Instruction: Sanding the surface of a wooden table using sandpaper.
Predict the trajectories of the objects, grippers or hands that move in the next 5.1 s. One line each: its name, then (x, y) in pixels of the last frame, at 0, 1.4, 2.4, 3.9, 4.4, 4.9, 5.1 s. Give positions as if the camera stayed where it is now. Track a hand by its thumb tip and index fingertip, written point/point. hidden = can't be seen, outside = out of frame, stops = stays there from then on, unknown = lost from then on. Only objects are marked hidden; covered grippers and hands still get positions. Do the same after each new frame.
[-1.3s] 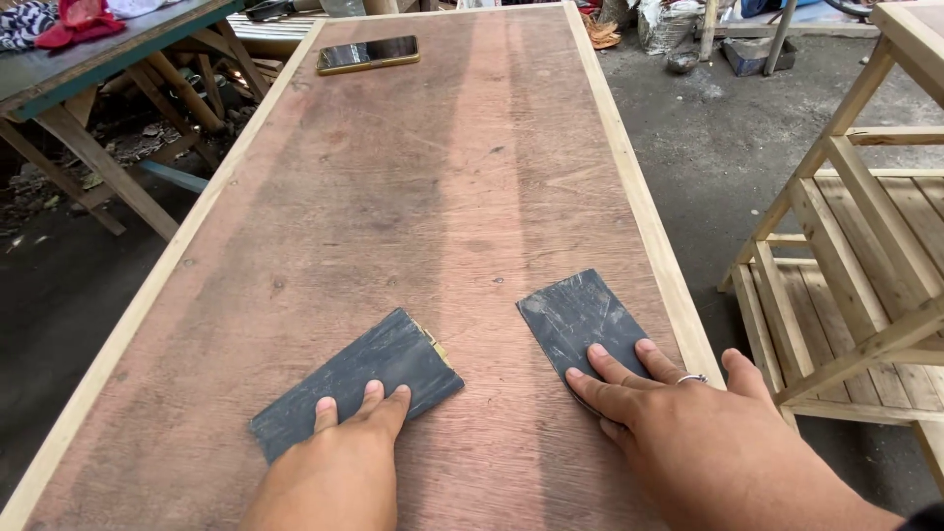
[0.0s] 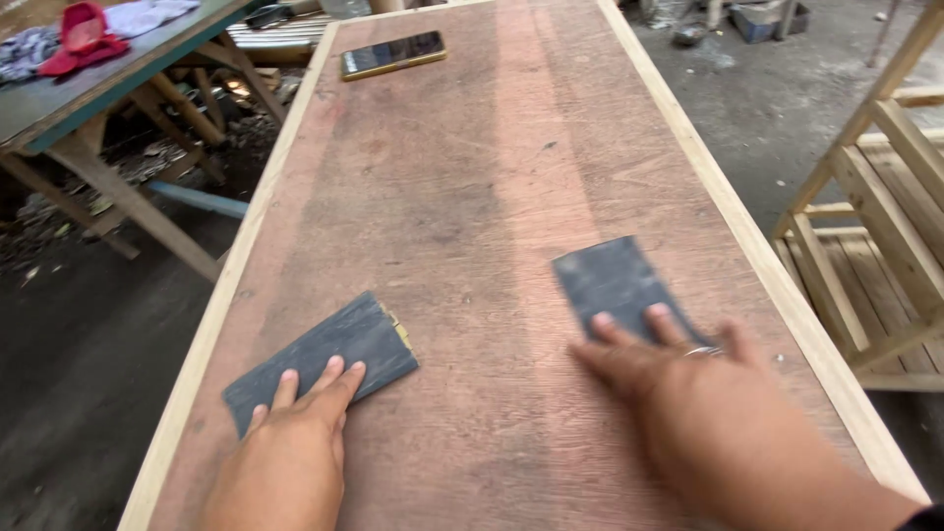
dark sandpaper folded with yellow edge: (322, 364) (366, 385) (202, 279) (390, 253) (477, 373) (353, 453) (511, 473)
scuffed gray sandpaper sheet: (622, 298) (561, 256) (540, 313) (685, 354) (711, 334) (730, 339) (712, 330)
left hand: (334, 417)/(350, 368) (375, 451)/(409, 400) (172, 331)/(194, 282) (406, 283)/(410, 270) (487, 435)/(505, 387) (382, 511)/(392, 453) outside/(539, 477)
right hand: (676, 387)/(614, 341) (613, 314)/(571, 262) (602, 389)/(545, 351) (723, 468)/(667, 395) (770, 437)/(702, 357) (762, 430)/(729, 366) (758, 417)/(722, 364)

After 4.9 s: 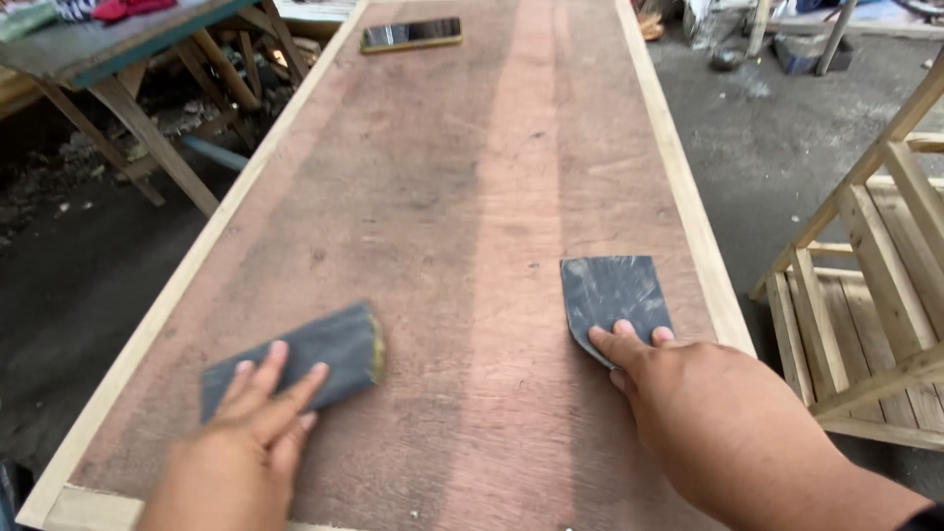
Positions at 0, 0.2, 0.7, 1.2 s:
dark sandpaper folded with yellow edge: (292, 366) (432, 410) (250, 352) (240, 306)
scuffed gray sandpaper sheet: (615, 307) (612, 303) (614, 300) (608, 289)
left hand: (309, 416)/(327, 373) (428, 478)/(457, 418) (271, 406)/(291, 372) (253, 349)/(275, 316)
right hand: (621, 381)/(615, 332) (631, 377)/(620, 336) (642, 376)/(616, 320) (611, 360)/(608, 329)

